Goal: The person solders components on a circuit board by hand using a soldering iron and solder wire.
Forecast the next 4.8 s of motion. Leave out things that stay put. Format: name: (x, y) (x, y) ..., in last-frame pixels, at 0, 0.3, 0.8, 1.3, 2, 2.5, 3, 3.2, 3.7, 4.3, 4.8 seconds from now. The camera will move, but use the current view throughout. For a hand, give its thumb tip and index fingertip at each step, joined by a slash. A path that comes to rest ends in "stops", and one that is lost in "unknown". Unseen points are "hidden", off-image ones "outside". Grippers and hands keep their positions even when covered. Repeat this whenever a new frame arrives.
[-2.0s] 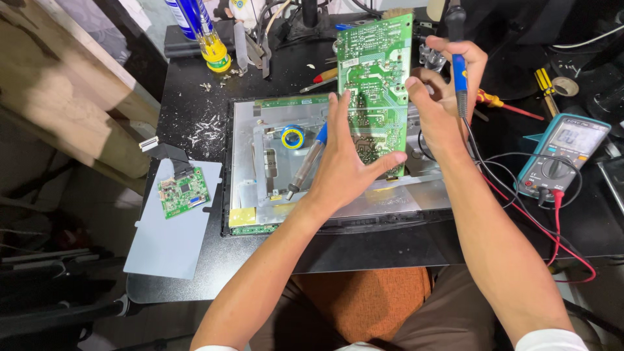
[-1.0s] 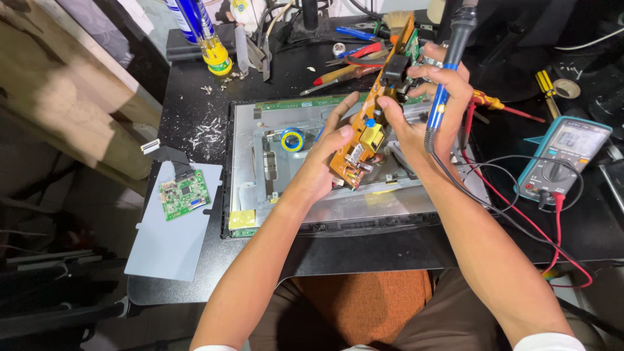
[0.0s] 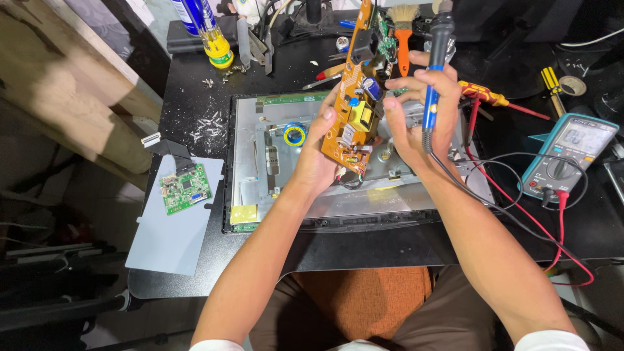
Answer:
large green circuit board: (359, 98) (359, 96) (351, 92) (335, 88) (348, 86) (343, 85) (337, 80) (352, 86) (368, 113) stops
blue soldering iron: (435, 73) (428, 73) (411, 78) (419, 75) (419, 74) (414, 70) (445, 70) (463, 67) (441, 82) (466, 81) (493, 85)
left hand: (330, 110)/(350, 81) (329, 110)/(349, 82) (337, 114)/(340, 78) (330, 115)/(330, 79) (337, 117)/(344, 79) (356, 115)/(310, 81) (333, 110)/(307, 88) (348, 113)/(317, 88) (355, 135)/(347, 124) (311, 111)/(305, 106) (302, 145)/(308, 120)
right hand: (387, 98)/(423, 72) (377, 109)/(414, 78) (362, 120)/(397, 88) (385, 108)/(407, 83) (387, 116)/(406, 83) (387, 129)/(408, 88) (405, 98)/(439, 66) (421, 95)/(456, 66) (421, 110)/(433, 83) (456, 87)/(453, 77) (490, 83)/(485, 68)

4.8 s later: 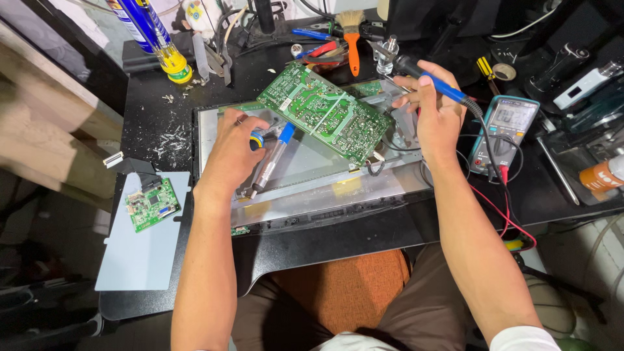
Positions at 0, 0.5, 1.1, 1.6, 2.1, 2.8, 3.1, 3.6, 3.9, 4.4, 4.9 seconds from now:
blue soldering iron: (429, 79) (385, 100) (381, 100) (406, 97) (436, 80) (369, 120) (430, 89) (455, 83) (449, 79) (449, 81) (450, 101)
blue and yellow solder wire spool: (254, 141) hidden hidden (253, 145) (242, 130) (316, 138) (301, 134) (255, 127) (230, 123) (239, 122) (283, 125)
blue and silver desoldering pump: (272, 161) (277, 140) (269, 151) (270, 132) stops
left hand: (263, 152)/(266, 127) (289, 142)/(279, 125) (283, 139)/(270, 117) (258, 162)/(259, 134) (258, 138)/(247, 120) (325, 149)/(326, 125) (313, 141)/(318, 123) (252, 103)/(259, 101) (248, 104)/(254, 97) (257, 107)/(257, 103) (305, 127)/(302, 108)
right hand: (425, 77)/(420, 64) (350, 128)/(371, 104) (351, 134)/(369, 108) (390, 97)/(387, 91) (445, 83)/(436, 66) (348, 131)/(356, 126) (420, 89)/(408, 86) (464, 79)/(447, 67) (452, 76)/(444, 67) (458, 75)/(443, 70) (457, 89)/(449, 91)

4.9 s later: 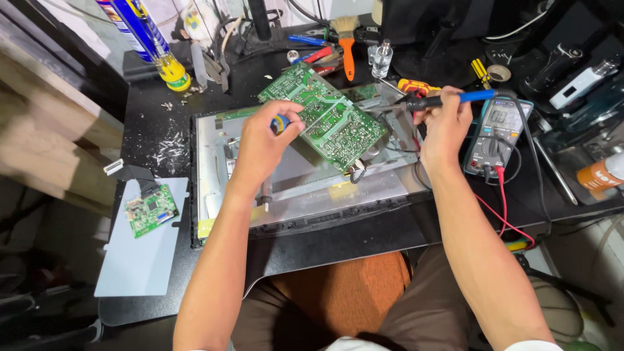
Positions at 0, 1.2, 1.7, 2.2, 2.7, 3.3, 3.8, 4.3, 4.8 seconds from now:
blue and yellow solder wire spool: (279, 124) (323, 106) stops
left hand: (301, 125)/(298, 107) (340, 112)/(341, 94) stops
right hand: (449, 87)/(443, 89) (443, 89)/(435, 94) stops

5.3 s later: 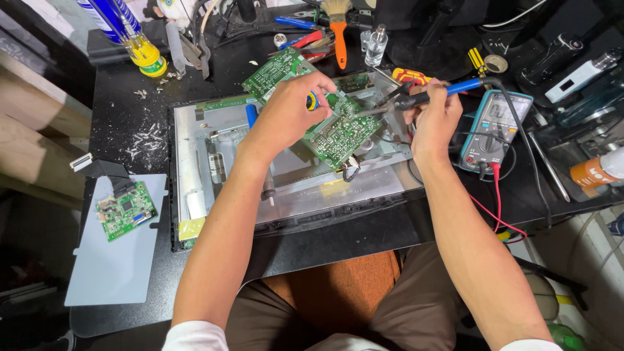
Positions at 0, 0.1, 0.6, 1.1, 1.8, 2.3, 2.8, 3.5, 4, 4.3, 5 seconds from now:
blue and yellow solder wire spool: (311, 100) (312, 101) (312, 102) (314, 102) (313, 102) (265, 69) (187, 53) (182, 65) stops
left hand: (330, 111)/(332, 89) (331, 112)/(333, 92) (329, 113)/(333, 94) (331, 114)/(334, 93) (333, 114)/(335, 94) (294, 82)/(292, 56) (219, 41)/(213, 31) (181, 26)/(187, 19) (180, 30)/(185, 14) (180, 33)/(186, 16) (187, 33)/(191, 14)

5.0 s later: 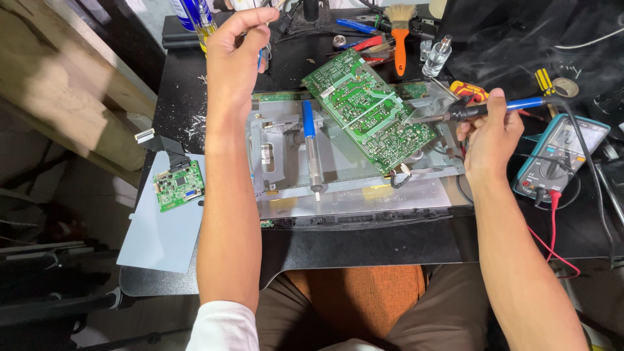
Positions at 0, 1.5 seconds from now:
blue and yellow solder wire spool: (260, 59) (371, 108)
left hand: (266, 29)/(272, 12) (387, 114)/(399, 101)

